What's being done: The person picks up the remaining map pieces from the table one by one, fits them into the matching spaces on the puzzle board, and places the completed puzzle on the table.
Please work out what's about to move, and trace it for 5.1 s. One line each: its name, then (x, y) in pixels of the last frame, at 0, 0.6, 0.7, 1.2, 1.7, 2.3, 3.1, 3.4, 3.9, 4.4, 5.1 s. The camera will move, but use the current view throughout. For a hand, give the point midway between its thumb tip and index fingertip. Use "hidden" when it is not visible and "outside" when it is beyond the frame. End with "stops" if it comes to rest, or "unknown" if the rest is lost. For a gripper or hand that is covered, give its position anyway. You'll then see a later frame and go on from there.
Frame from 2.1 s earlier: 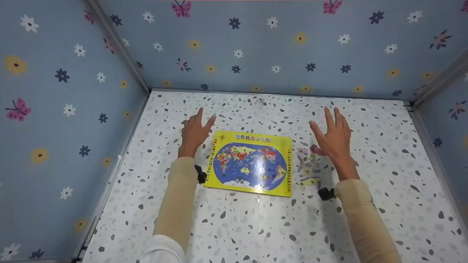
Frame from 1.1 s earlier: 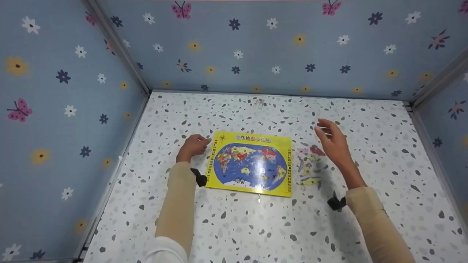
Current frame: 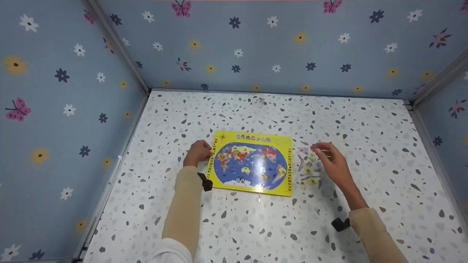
yellow-green map puzzle piece with blue edge: (310, 180) (310, 180) (310, 180) (310, 180) (310, 180) (311, 180) (312, 180) (313, 180) (310, 181) (312, 179) (304, 169)
right hand: (311, 144) (313, 153) (313, 155) (316, 162) (313, 172) (313, 176) (313, 176) (313, 176) (314, 177) (317, 176) (310, 166)

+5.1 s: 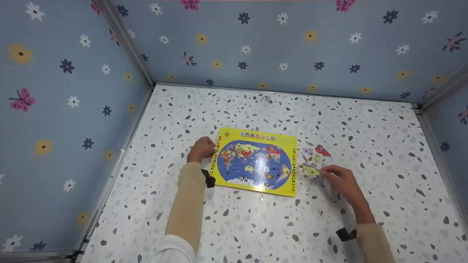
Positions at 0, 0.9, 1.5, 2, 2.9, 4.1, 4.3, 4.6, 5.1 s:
yellow-green map puzzle piece with blue edge: (309, 170) (296, 161) (287, 154) (281, 151) (268, 147) (256, 143) (254, 145) stops
right hand: (315, 167) (300, 158) (290, 151) (284, 148) (271, 142) (260, 139) (258, 140) stops

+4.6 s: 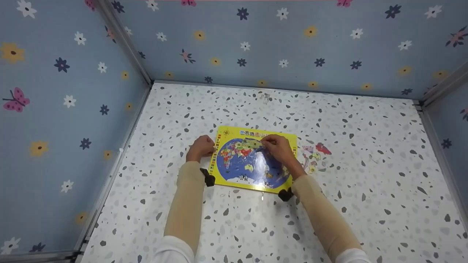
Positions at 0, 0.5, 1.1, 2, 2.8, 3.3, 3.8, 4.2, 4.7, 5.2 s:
right hand: (256, 138) (255, 137) (254, 137) (251, 137) (250, 137) (248, 139) (239, 147) (238, 148) (237, 149) (235, 150)

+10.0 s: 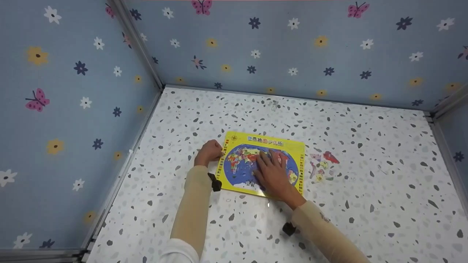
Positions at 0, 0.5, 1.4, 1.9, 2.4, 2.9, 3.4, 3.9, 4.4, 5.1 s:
right hand: (250, 159) (252, 159) (249, 159) (251, 156) (249, 155) (248, 155) (239, 155) stops

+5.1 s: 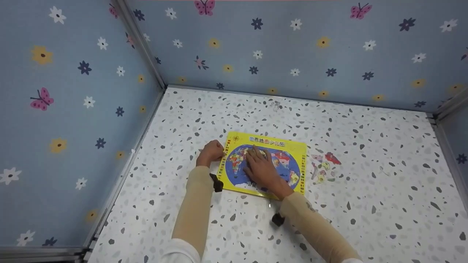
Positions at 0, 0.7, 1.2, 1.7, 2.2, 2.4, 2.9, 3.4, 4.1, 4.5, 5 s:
right hand: (240, 156) (240, 156) (246, 153) (258, 152) (259, 156) (257, 160) (256, 160) (260, 157) (268, 155) (278, 156) (286, 158)

